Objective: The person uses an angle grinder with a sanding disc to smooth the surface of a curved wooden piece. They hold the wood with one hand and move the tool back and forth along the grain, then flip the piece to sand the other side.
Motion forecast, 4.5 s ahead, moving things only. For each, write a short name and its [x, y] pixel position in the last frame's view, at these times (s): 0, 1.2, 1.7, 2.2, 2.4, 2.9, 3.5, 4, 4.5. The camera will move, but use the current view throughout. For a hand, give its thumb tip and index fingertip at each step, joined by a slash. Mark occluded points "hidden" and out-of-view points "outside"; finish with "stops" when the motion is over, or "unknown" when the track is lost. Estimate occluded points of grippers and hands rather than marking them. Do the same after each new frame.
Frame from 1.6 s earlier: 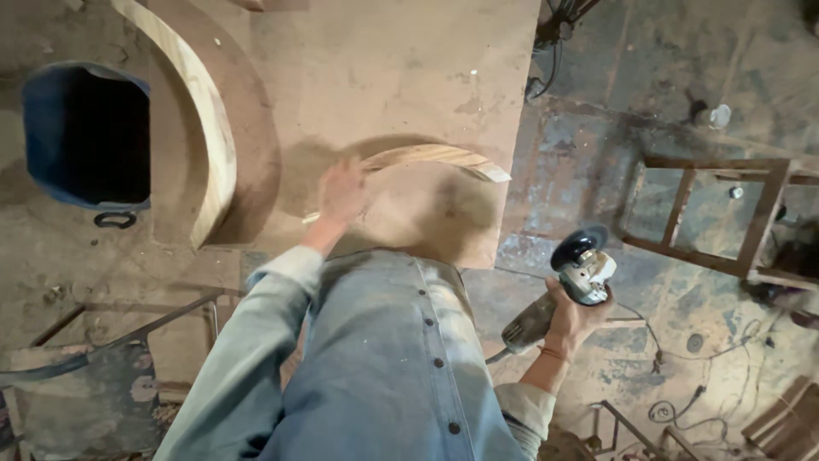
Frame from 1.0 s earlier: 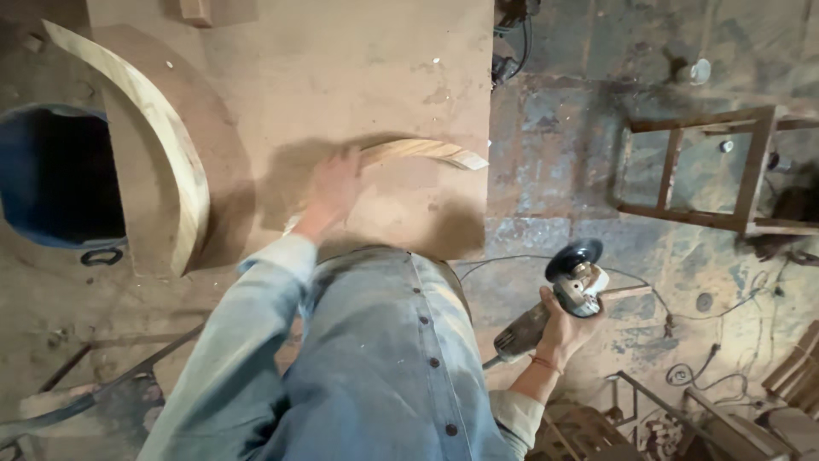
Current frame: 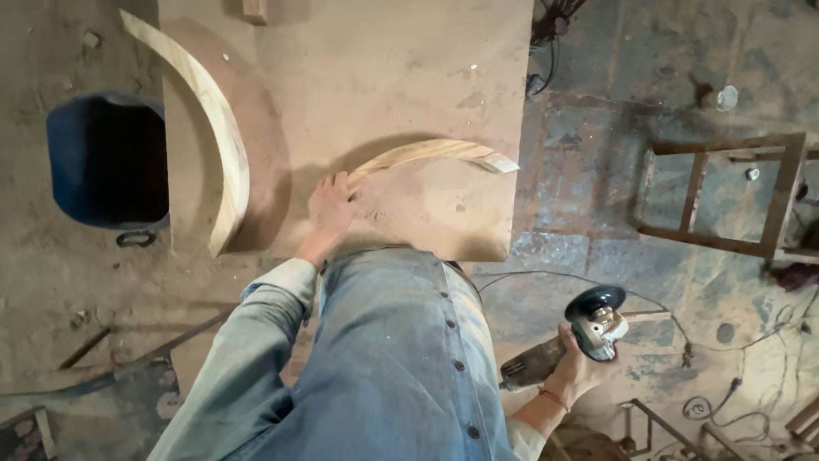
angle grinder with sanding disc: [582, 341] [592, 326] [611, 362] [643, 285] [614, 237] [460, 188] [435, 195] [414, 196] [423, 189]
curved wooden piece: [416, 150] [415, 147] [414, 152] [417, 187] [414, 185] [391, 186] [382, 186] [377, 185] [371, 185]
left hand: [360, 191]/[348, 173] [429, 148]/[435, 127] [364, 189]/[352, 172] [375, 187]/[373, 154] [368, 205]/[362, 164] [354, 195]/[355, 169] [359, 192]/[357, 170] [359, 188]/[357, 169] [353, 187]/[348, 163]
right hand: [563, 324]/[608, 333] [569, 312]/[623, 316] [591, 348]/[641, 361] [618, 281]/[682, 262] [583, 253]/[653, 216] [452, 224]/[472, 161] [448, 224]/[438, 169] [429, 221]/[414, 171] [438, 219]/[429, 167]

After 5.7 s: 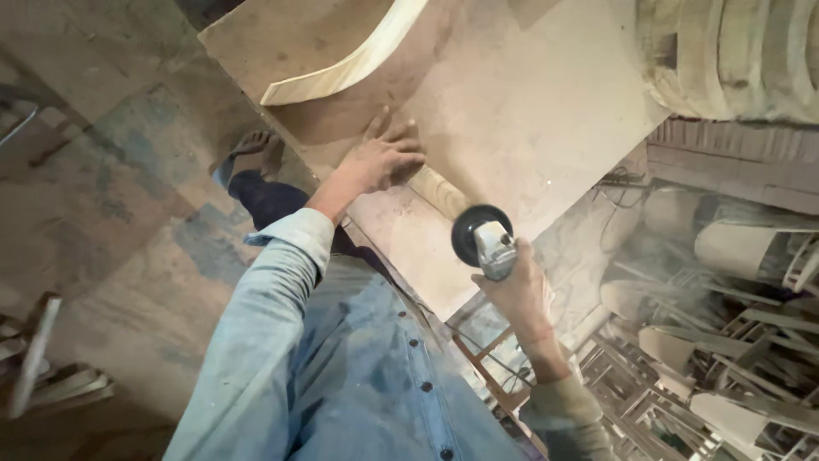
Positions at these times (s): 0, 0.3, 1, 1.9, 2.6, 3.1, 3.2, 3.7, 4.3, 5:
angle grinder with sanding disc: [494, 251] [460, 214] [473, 219] [536, 343] [528, 363] [513, 390] [499, 403] [458, 423] [472, 326] [456, 288]
curved wooden piece: [435, 188] [421, 182] [429, 183] [476, 179] [479, 179] [490, 169] [473, 150] [425, 184] [431, 207] [425, 211]
left hand: [395, 182]/[429, 157] [418, 169]/[422, 157] [413, 169]/[423, 154] [413, 188]/[393, 169] [444, 177]/[447, 162] [484, 174]/[489, 163] [470, 163]/[473, 147] [418, 196]/[433, 173] [453, 193]/[423, 177] [444, 192]/[415, 182]
right hand: [475, 277]/[513, 235] [458, 243]/[481, 201] [459, 252]/[494, 210] [519, 336]/[559, 341] [518, 350]/[542, 363] [511, 377]/[529, 394] [500, 390]/[514, 411] [460, 405]/[468, 438] [463, 319]/[478, 326] [444, 292]/[466, 297]

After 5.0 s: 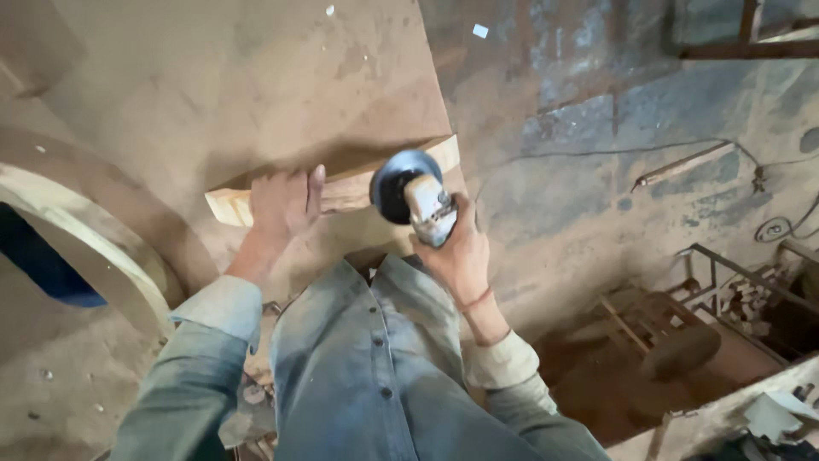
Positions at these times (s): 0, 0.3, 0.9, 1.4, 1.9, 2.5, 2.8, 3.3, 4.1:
angle grinder with sanding disc: [430, 214] [456, 218] [447, 194] [408, 210] [456, 194] [431, 203] [459, 183] [360, 219] [391, 214]
curved wooden piece: [340, 193] [341, 186] [338, 192] [330, 191] [332, 191] [329, 197] [327, 189] [315, 179] [325, 188]
left hand: [319, 173]/[307, 191] [321, 169]/[309, 187] [296, 168]/[292, 173] [268, 165]/[264, 149] [258, 166]/[257, 167] [245, 173]/[251, 178] [244, 165]/[250, 168] [242, 151]/[247, 149] [243, 156]/[249, 158]
right hand: [417, 239]/[457, 198] [431, 239]/[481, 204] [425, 217]/[467, 184] [400, 232]/[433, 189] [436, 213]/[477, 179] [421, 227]/[455, 185] [439, 199]/[480, 168] [354, 251]/[388, 200] [391, 240]/[421, 191]

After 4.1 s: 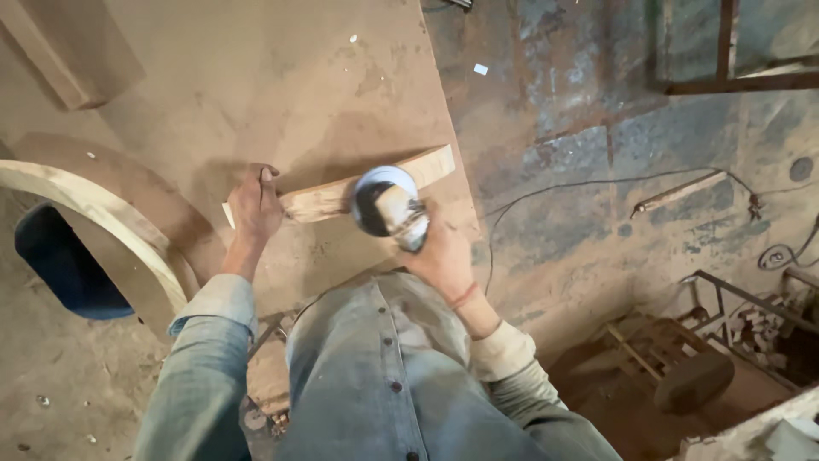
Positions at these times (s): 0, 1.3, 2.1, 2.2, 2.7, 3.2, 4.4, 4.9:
angle grinder with sanding disc: [402, 218] [600, 322] [604, 306] [602, 305] [616, 312] [477, 239] [395, 214] [353, 224]
curved wooden piece: [340, 197] [348, 236] [374, 228] [375, 226] [376, 225] [353, 226] [325, 225] [313, 233]
left hand: [268, 166]/[273, 168] [409, 228]/[398, 200] [303, 237]/[304, 219] [331, 243]/[328, 221] [330, 234]/[320, 234] [318, 252]/[298, 220] [311, 241]/[287, 214] [305, 244]/[286, 221]
right hand: [402, 243]/[430, 196] [576, 310]/[635, 311] [582, 294]/[641, 297] [580, 294]/[638, 295] [590, 302]/[656, 304] [460, 268]/[493, 213] [407, 242]/[389, 185] [377, 242]/[335, 200]

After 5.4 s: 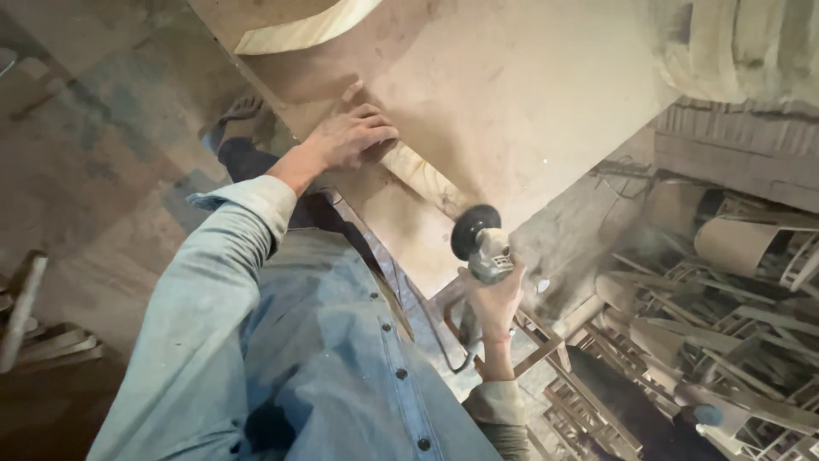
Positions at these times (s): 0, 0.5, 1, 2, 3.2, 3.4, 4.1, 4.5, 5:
angle grinder with sanding disc: [488, 255] [445, 209] [490, 245] [476, 238] [474, 237] [485, 259] [463, 345] [458, 354] [454, 368]
curved wooden piece: [417, 173] [405, 163] [418, 175] [417, 172] [417, 176] [425, 181] [450, 156] [446, 155] [454, 146]
left hand: [387, 150]/[408, 130] [378, 152]/[408, 130] [381, 149]/[402, 133] [364, 156]/[398, 131] [369, 152]/[400, 128] [361, 151]/[395, 122] [403, 143]/[415, 127] [348, 151]/[361, 118] [382, 113]/[376, 133]
right hand: [463, 267]/[511, 247] [443, 233]/[465, 191] [466, 260]/[508, 240] [463, 260]/[499, 227] [457, 259]/[496, 229] [464, 267]/[503, 260] [461, 331]/[471, 338] [457, 337]/[471, 356] [455, 353]/[467, 375]

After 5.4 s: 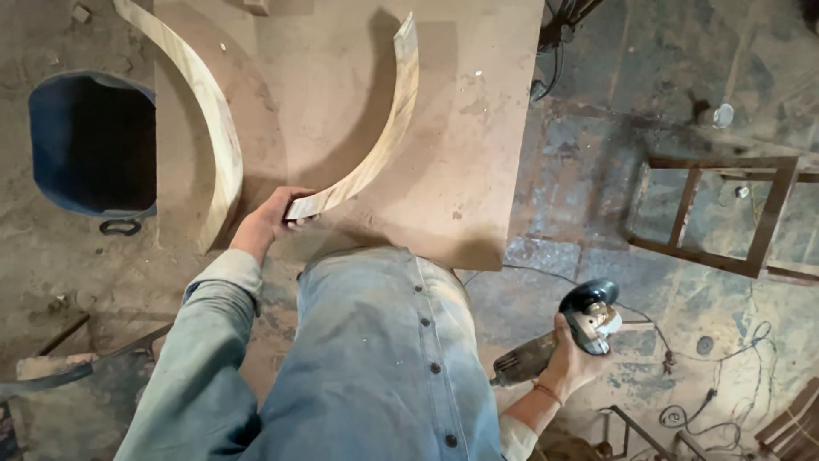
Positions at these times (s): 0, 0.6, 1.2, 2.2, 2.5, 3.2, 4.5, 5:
angle grinder with sanding disc: [578, 332] [587, 329] [578, 323] [594, 290] [607, 247] [560, 208] [469, 156] [469, 151]
curved wooden piece: [385, 147] [388, 138] [378, 137] [324, 168] [280, 157] [263, 152] [210, 60] hidden
left hand: [317, 182]/[329, 197] [288, 166]/[303, 179] [356, 172]/[349, 156] [316, 208]/[301, 196] [283, 189]/[261, 181] [280, 166]/[212, 143] outside outside
right hand: [560, 315]/[596, 329] [566, 311]/[611, 325] [561, 309]/[609, 320] [561, 271]/[598, 262] [570, 239]/[606, 225] [533, 221]/[589, 211] [452, 169]/[496, 152] [452, 165]/[499, 144]

